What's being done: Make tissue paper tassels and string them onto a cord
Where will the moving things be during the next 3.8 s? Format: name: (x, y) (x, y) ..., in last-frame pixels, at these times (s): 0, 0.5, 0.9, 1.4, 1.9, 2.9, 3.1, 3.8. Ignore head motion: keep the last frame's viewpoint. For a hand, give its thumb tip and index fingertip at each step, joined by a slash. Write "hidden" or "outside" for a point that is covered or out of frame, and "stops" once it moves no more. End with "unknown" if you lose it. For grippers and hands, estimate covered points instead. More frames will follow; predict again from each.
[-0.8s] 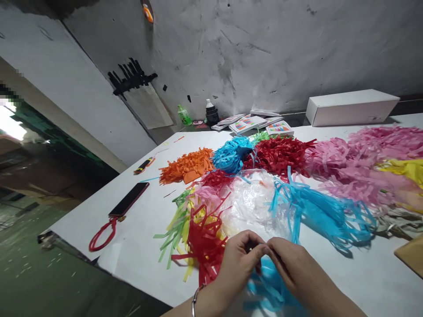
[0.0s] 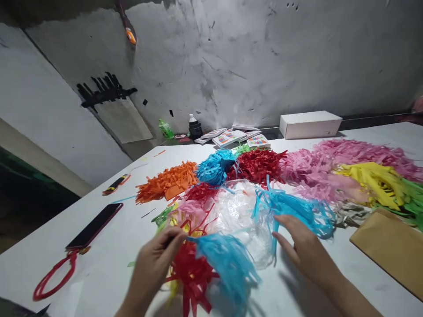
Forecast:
blue tissue tassel: (225, 262) (207, 236) stops
stack of blue fringed tissue sheets: (294, 211) (292, 215) (306, 244) (310, 247) (308, 247) (304, 248) stops
left hand: (189, 235)/(187, 240) (298, 267)/(303, 266) (320, 259)/(307, 267) (319, 258)/(305, 266) (315, 258)/(305, 266) (320, 260)/(305, 267) stops
right hand: (274, 235)/(270, 221) (308, 235)/(304, 242) (311, 261)/(317, 276) (315, 266)/(316, 279) (316, 261)/(320, 279) (311, 264)/(321, 278) stops

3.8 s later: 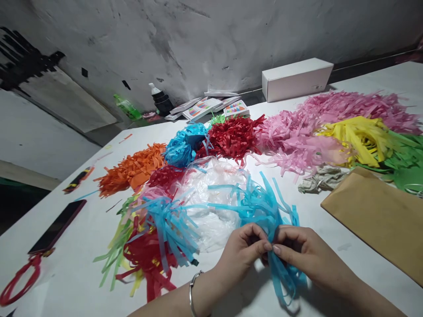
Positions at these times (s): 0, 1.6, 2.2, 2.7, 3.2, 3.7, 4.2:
stack of blue fringed tissue sheets: (269, 226) (267, 183) (181, 147) stops
blue fringed tissue sheet: hidden hidden hidden (276, 254) (269, 259) (287, 267) (277, 273)
left hand: (275, 243)/(264, 247) (229, 191)/(230, 194) (242, 232)/(234, 188) (258, 286)/(273, 269) (258, 314)/(280, 280) (254, 300)/(272, 292) outside/(270, 299)

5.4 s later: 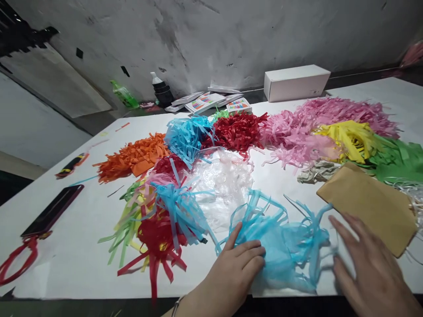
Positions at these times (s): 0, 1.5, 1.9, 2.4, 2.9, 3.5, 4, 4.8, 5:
blue fringed tissue sheet: (281, 248) (276, 239) (265, 239) (265, 252) (265, 250) (259, 249) (264, 258) (254, 256) (254, 258)
left hand: (256, 262)/(267, 267) (247, 235)/(246, 245) (246, 233)/(245, 236) (256, 258)/(261, 257) (246, 244)/(246, 250) (240, 245)/(251, 248) (245, 269)/(258, 260) (245, 254)/(245, 254) (248, 257)/(252, 260)
right hand: (332, 253)/(325, 224) (304, 231)/(314, 234) (278, 258)/(262, 252) (282, 269)/(272, 259) (280, 244)/(278, 246) (275, 259)/(264, 256) (281, 266)/(269, 262) (267, 260)/(259, 259) (263, 260)/(256, 260)

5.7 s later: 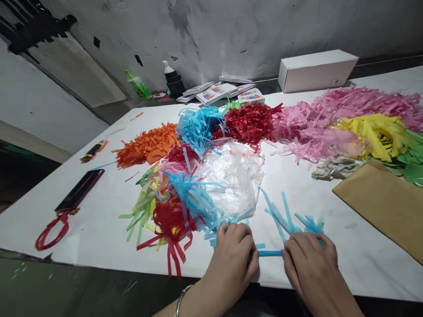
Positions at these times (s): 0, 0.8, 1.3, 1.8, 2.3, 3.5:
blue fringed tissue sheet: (270, 253) (277, 281) (249, 293) (184, 217) (208, 190) (184, 166)
left hand: (252, 249)/(255, 254) (283, 284)/(277, 285) (275, 269)/(265, 258) (195, 172)/(200, 177) (221, 167)/(220, 165) (225, 156)/(226, 163)
right hand: (288, 247)/(284, 253) (302, 291)/(275, 271) unknown

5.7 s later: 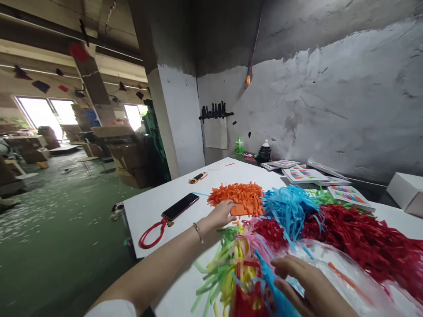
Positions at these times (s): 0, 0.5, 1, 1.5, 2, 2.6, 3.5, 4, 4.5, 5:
stack of orange fringed tissue sheets: (238, 198) (235, 197) (235, 249) stops
left hand: (238, 217)/(240, 209) (236, 192)/(236, 196) (232, 202)/(235, 214) (241, 220)/(241, 218) (240, 221)/(240, 219) (242, 224)/(240, 221) (243, 226)/(240, 223) (243, 227)/(242, 224) (243, 231)/(241, 225) (244, 233)/(242, 233)

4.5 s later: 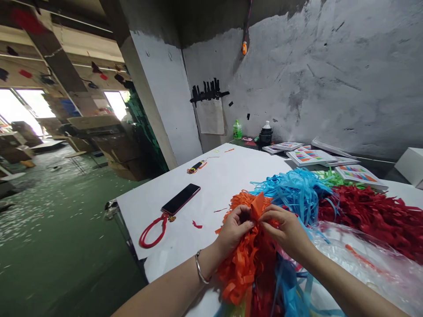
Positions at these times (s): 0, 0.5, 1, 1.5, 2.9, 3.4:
left hand: (255, 223)/(252, 216) (256, 225)/(255, 226) (252, 225)/(252, 230) stops
right hand: (261, 221)/(259, 227) (262, 221)/(259, 228) (261, 225)/(258, 229) (262, 225)/(260, 230) (267, 224)/(266, 211) (274, 215)/(266, 208)

